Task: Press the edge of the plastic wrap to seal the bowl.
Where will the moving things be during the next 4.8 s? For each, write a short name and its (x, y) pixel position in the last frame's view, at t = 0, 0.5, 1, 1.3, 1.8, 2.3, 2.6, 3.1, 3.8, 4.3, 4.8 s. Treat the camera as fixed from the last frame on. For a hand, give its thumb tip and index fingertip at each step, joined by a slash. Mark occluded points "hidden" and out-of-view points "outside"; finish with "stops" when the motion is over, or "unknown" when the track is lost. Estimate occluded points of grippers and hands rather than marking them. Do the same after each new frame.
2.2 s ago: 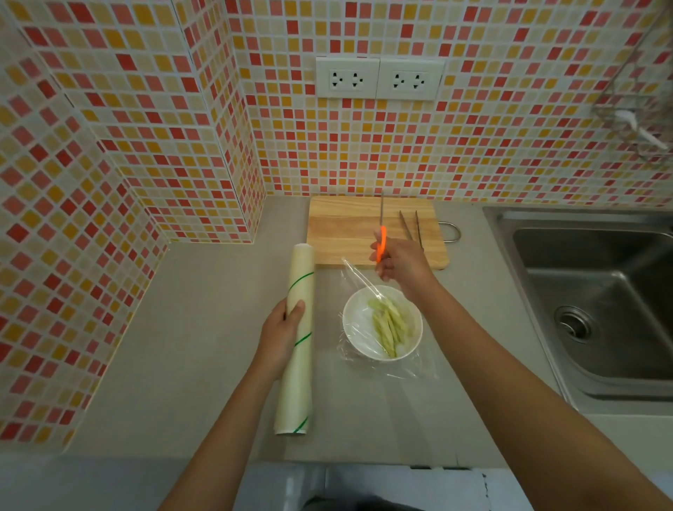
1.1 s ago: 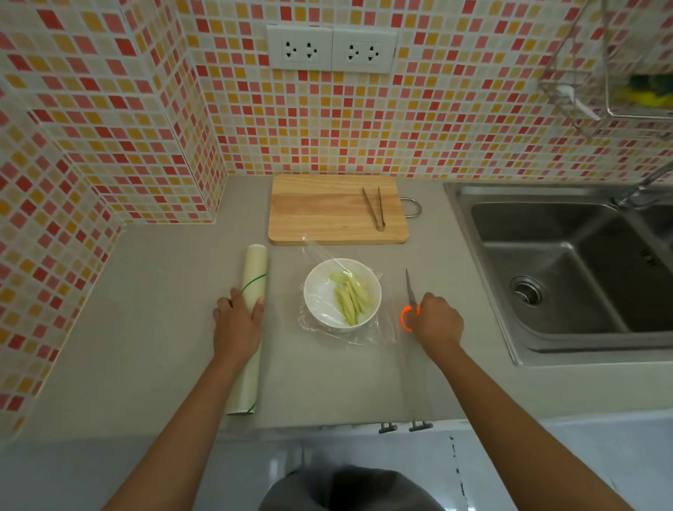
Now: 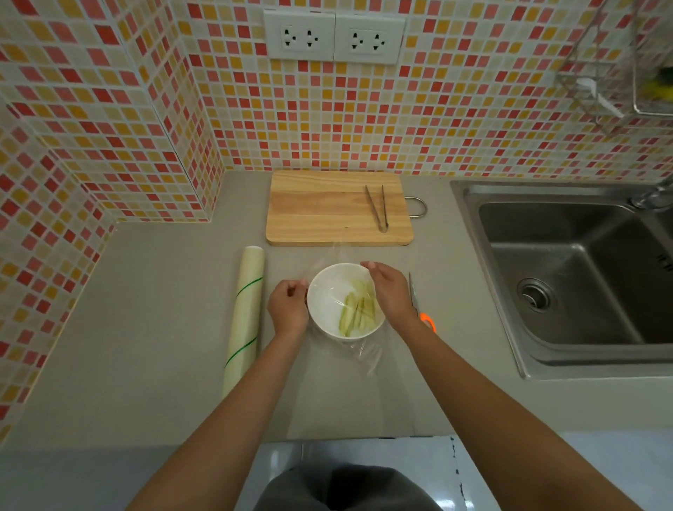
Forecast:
left hand: (302, 282)/(306, 292) (300, 283)/(305, 289) (302, 284)/(306, 289) (305, 276)/(313, 293) (312, 263)/(315, 299) (313, 274)/(310, 294) (321, 274)/(307, 276) (290, 260)/(307, 271) (318, 260)/(328, 261) (308, 271)/(312, 257) (310, 261)/(318, 253)
right hand: (371, 265)/(360, 268) (383, 260)/(378, 252) (354, 264)/(341, 269) (361, 266)/(348, 270) (371, 270)/(356, 273) (376, 275)/(359, 274) (376, 275)/(359, 274) (399, 265)/(380, 266) (365, 261)/(347, 277) (359, 261)/(342, 266) (360, 259)/(345, 272)

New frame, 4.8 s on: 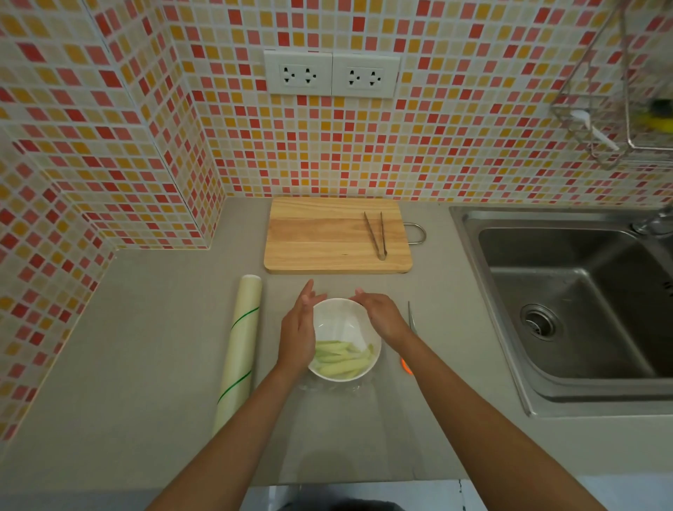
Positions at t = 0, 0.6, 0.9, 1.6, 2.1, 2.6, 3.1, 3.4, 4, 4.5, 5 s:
clear sheet of plastic wrap: (342, 341) (338, 342) (338, 342) (335, 342) (338, 342) (337, 343) (332, 341) (329, 339) (336, 330) stops
left hand: (306, 293)/(315, 283) (290, 294)/(312, 291) (291, 293)/(305, 289) (294, 290)/(317, 288) (286, 310)/(295, 297) (279, 290)/(291, 278) (297, 287)/(321, 282) (269, 305)/(278, 296) (305, 292)/(325, 293) (293, 304)/(312, 300) (300, 298)/(322, 301)
right hand: (357, 289)/(342, 302) (359, 302)/(340, 307) (368, 291)/(345, 302) (361, 305)/(345, 317) (352, 292)/(334, 303) (369, 282)/(348, 287) (360, 300)/(338, 317) (380, 287)/(357, 300) (366, 284)/(351, 319) (367, 290)/(344, 307) (364, 294)/(343, 310)

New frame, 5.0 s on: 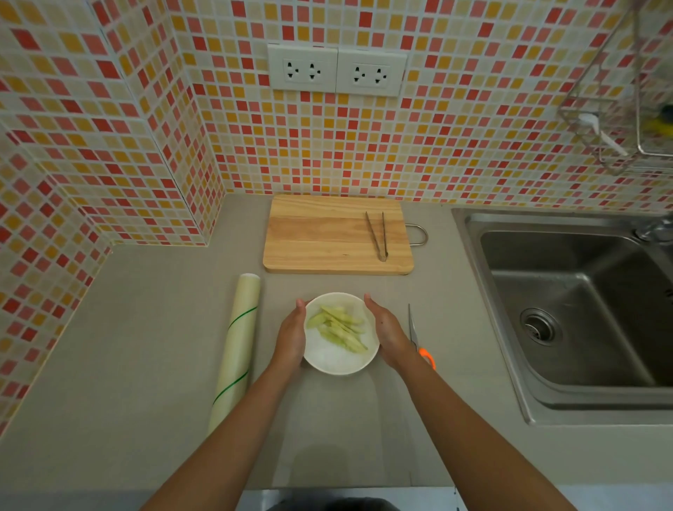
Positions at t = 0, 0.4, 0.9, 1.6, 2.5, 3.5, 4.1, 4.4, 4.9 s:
white bowl of green vegetable strips: (340, 333) (340, 338) (343, 338) (341, 325) (345, 317) stops
clear sheet of plastic wrap: (340, 333) (340, 338) (343, 338) (341, 325) (345, 317) stops
left hand: (299, 298)/(322, 302) (307, 301)/(328, 304) (286, 293)/(308, 302) (292, 286)/(321, 299) (295, 302)/(308, 322) (301, 290)/(310, 320) (306, 293)/(298, 301) (296, 296)/(292, 294) (302, 293)/(314, 283)
right hand: (364, 296)/(342, 312) (361, 297)/(340, 313) (363, 299)/(347, 306) (377, 302)/(359, 310) (388, 311)/(373, 308) (383, 296)/(370, 307) (386, 298)/(369, 302) (385, 296)/(365, 298) (376, 286)/(352, 293)

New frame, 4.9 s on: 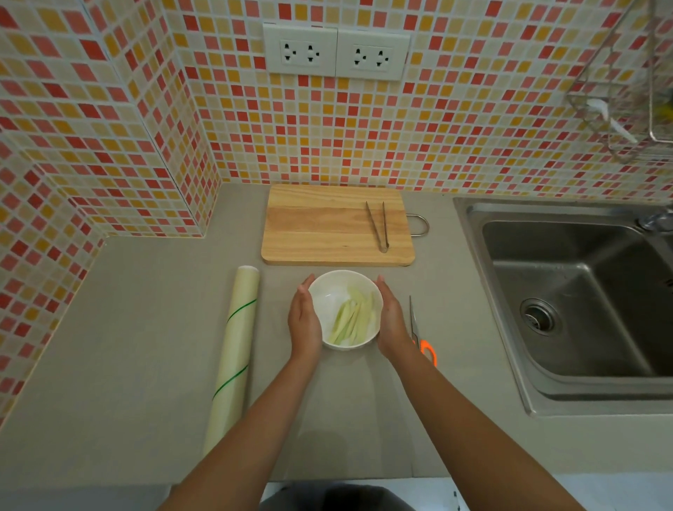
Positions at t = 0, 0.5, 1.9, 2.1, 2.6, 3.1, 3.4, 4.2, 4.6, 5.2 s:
white bowl of green vegetable strips: (345, 309) (342, 310) (338, 315) (336, 319) (339, 323) (337, 327) (338, 326) (342, 320) (345, 320) (340, 315)
clear sheet of plastic wrap: (345, 309) (342, 310) (338, 315) (336, 319) (339, 323) (337, 327) (338, 326) (342, 320) (345, 320) (340, 315)
left hand: (301, 286)/(314, 276) (297, 283)/(300, 272) (296, 284)/(314, 283) (307, 278)/(326, 282) (287, 301)/(291, 294) (305, 278)/(330, 290) (282, 276)/(292, 268) (290, 292)/(294, 289) (296, 303)/(320, 300) (272, 292)/(291, 288)
right hand: (377, 279)/(353, 286) (379, 267)/(354, 287) (356, 275)/(342, 286) (362, 281)/(345, 295) (376, 269)/(354, 278) (358, 295)/(348, 314) (375, 278)/(356, 307) (381, 295)/(365, 305) (384, 296)/(362, 306) (403, 293)/(388, 288)

